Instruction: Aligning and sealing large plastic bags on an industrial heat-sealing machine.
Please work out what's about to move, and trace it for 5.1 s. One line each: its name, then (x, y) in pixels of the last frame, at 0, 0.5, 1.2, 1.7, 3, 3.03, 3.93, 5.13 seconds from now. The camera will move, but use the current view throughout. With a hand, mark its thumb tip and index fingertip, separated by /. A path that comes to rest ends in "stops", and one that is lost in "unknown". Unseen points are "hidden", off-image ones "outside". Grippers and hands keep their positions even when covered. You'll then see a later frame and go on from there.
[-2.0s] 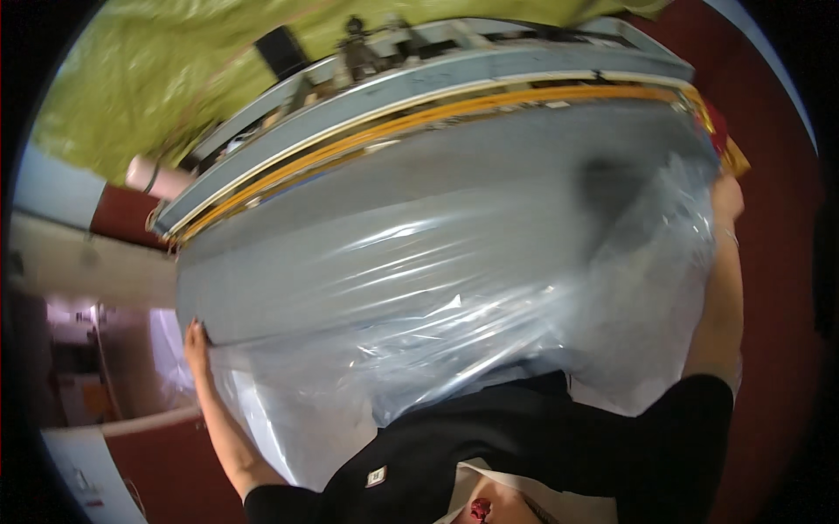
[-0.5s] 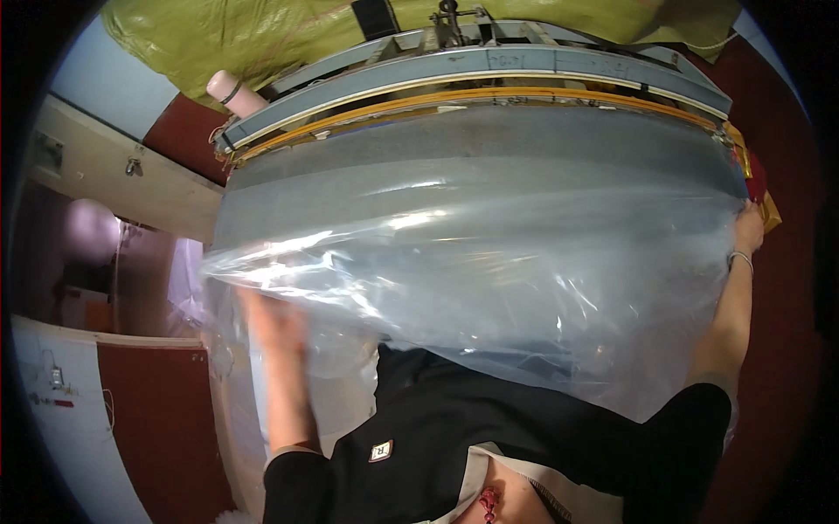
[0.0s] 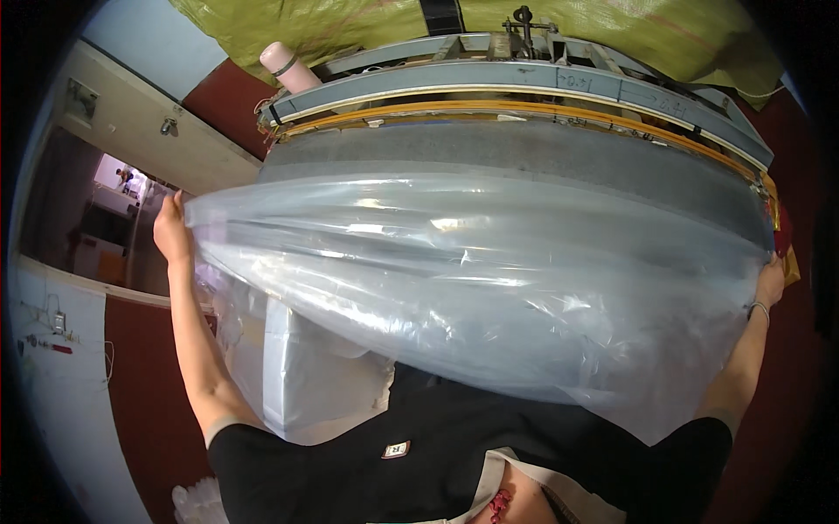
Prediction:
large clear plastic bag: (485, 282) (502, 297) (502, 299) (517, 284) (530, 229) (527, 230) (481, 275) (497, 271)
left hand: (176, 194)/(176, 203) (325, 211)/(318, 193) (349, 213)/(349, 213) (387, 174)/(381, 162) (319, 125)/(317, 127) (322, 125)/(320, 126) (274, 251)/(275, 242) (330, 210)/(334, 208)
right hand: (775, 253)/(775, 258) (776, 255)/(777, 260) (776, 255)/(777, 262) (795, 284)/(792, 282) (756, 184)/(759, 185) (756, 181)/(759, 182) (702, 232)/(709, 239) (741, 255)/(744, 264)

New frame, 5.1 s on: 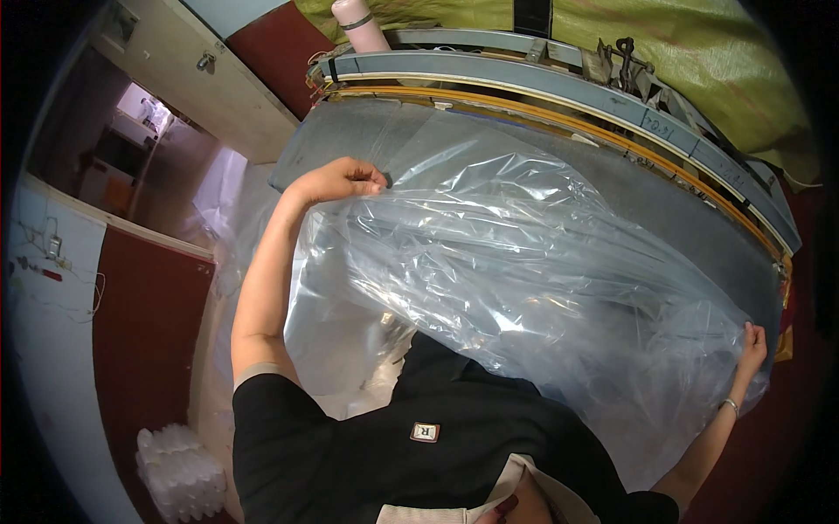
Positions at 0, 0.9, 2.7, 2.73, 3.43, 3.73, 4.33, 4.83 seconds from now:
large clear plastic bag: (537, 288) (560, 294) (568, 252) (568, 253) (564, 289) (533, 305) (585, 261) (580, 282)
left hand: (380, 187)/(382, 184) (446, 145)/(446, 143) (380, 92)/(377, 91) (382, 92)/(378, 91) (447, 139)/(470, 132) (482, 169)/(504, 151) (295, 163)/(295, 153) (366, 162)/(354, 136)
right hand: (750, 325)/(750, 334) (742, 384)/(741, 392) (759, 237)/(758, 240) (758, 235)/(757, 238) (736, 317)/(741, 317) (527, 162)/(527, 129) (793, 243)/(790, 239) (775, 328)/(772, 334)

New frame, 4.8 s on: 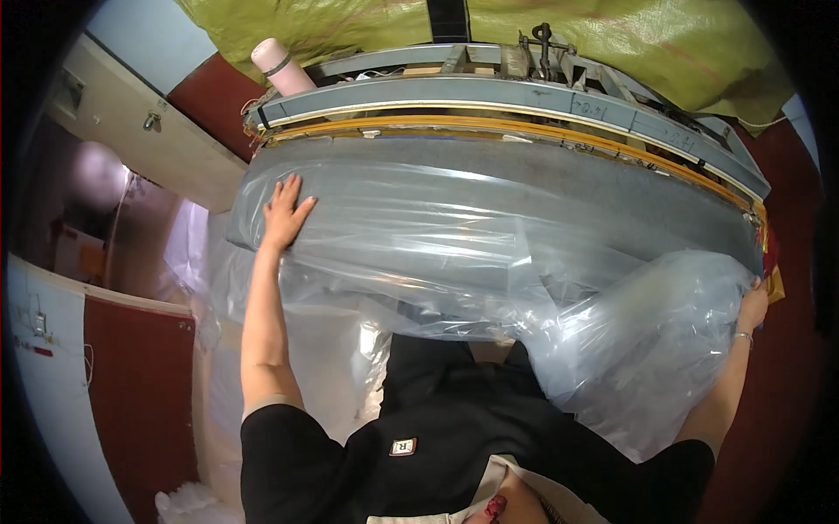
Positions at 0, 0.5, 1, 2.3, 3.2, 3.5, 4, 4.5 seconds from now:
large clear plastic bag: (537, 282) (554, 301) (537, 307) (525, 290) (544, 272) (540, 262) (542, 248) (504, 251)
left hand: (309, 203)/(294, 179) (485, 376)/(494, 351) (272, 273)/(296, 235) (390, 203)/(386, 185) (340, 120)/(347, 129) (322, 137)/(323, 144) (320, 128)/(318, 132) (313, 144)/(308, 142)
right hand: (758, 276)/(757, 283) (759, 273)/(758, 282) (756, 272)/(757, 278) (759, 275)/(759, 278) (772, 249)/(772, 255) (737, 208)/(736, 211) (732, 197)/(734, 203) (689, 137)/(692, 134)

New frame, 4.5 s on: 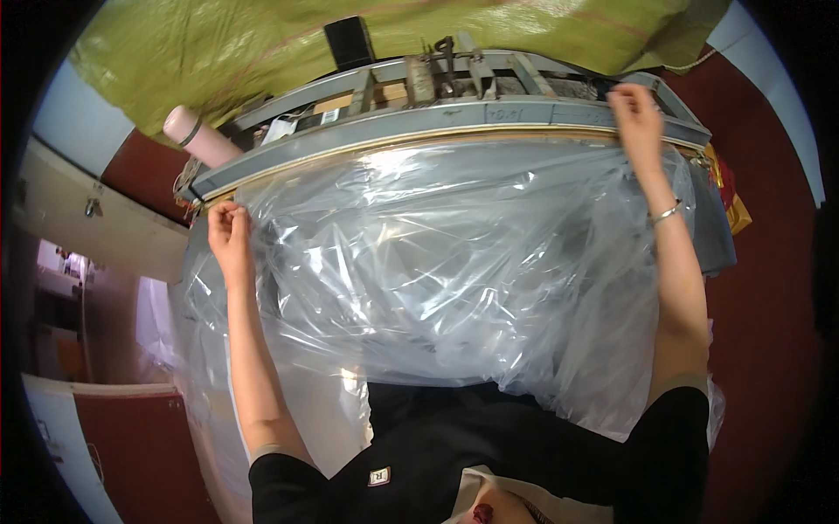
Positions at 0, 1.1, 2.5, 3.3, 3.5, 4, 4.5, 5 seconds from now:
large clear plastic bag: (452, 269) (458, 308) (456, 294) (460, 293) (467, 286) (491, 288) (503, 289) (509, 285)
left hand: (241, 210)/(235, 210) (259, 303)/(246, 292) (248, 262)/(249, 263) (256, 269)/(252, 266) (259, 218)/(255, 218) (298, 213)/(291, 213) (299, 208)/(295, 206) (295, 213)/(293, 214)
right hand: (618, 105)/(620, 101) (691, 221)/(696, 228) (691, 222)/(695, 230) (691, 223)/(695, 231) (690, 223)/(695, 231) (715, 255)/(715, 264) (722, 241)/(722, 247) (725, 220)/(724, 227)

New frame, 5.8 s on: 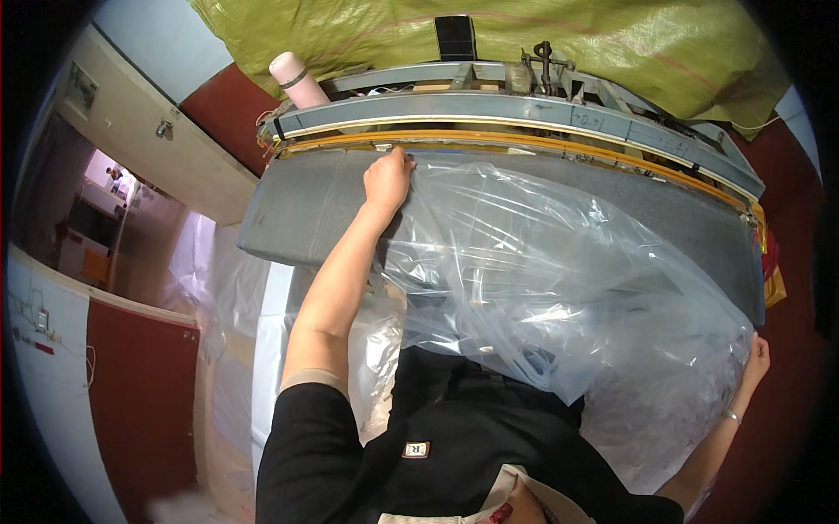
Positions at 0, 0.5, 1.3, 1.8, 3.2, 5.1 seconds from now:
large clear plastic bag: (564, 288) (570, 276) (553, 270) (550, 262) (539, 316) (463, 307)
left hand: (411, 164)/(403, 162) (377, 130)/(380, 134) (335, 143)/(332, 147) (349, 135)/(347, 140) (443, 225)/(430, 170) (262, 473)/(261, 473)
right hand: (757, 335)/(753, 341) (768, 286)/(767, 289) (751, 228)/(751, 233) (726, 196)/(727, 202) (714, 283)/(719, 276) (425, 172)/(426, 176)

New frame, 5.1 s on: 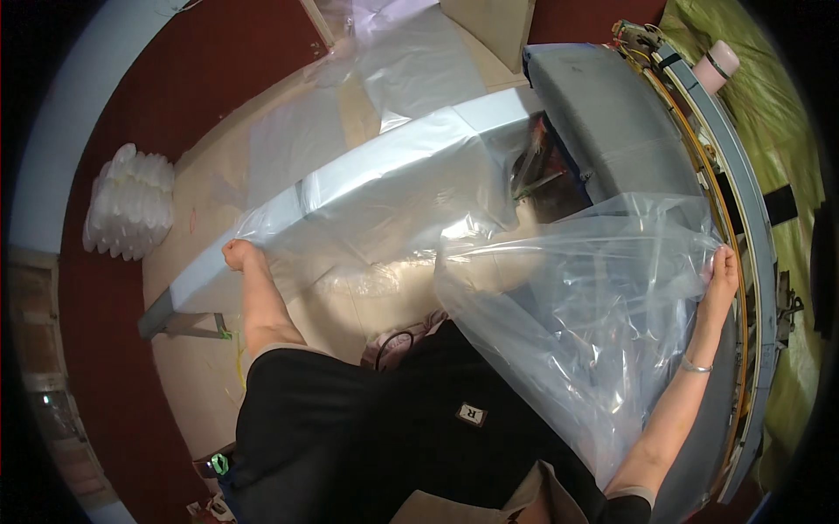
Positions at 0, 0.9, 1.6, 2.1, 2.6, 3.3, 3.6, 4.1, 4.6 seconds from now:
large clear plastic bag: (596, 314) (632, 513) stops
large clear plastic bag: (374, 203) (521, 173) (588, 271) (619, 292) (637, 312) (634, 332) (621, 349) (621, 365) (662, 380)
left hand: (263, 215)/(262, 214) outside (707, 201)/(712, 191) (769, 212)/(757, 197) (768, 211)/(752, 207) (744, 218)/(730, 216) (632, 260)/(632, 256) (523, 15)/(530, 16) (601, 67)/(597, 50)
right hand: (718, 247)/(714, 247) (594, 265)/(596, 261) (697, 281)/(693, 278) (647, 288)/(649, 285) (720, 277)/(722, 271) (731, 285)/(736, 276) (739, 360)/(736, 356) outside outside

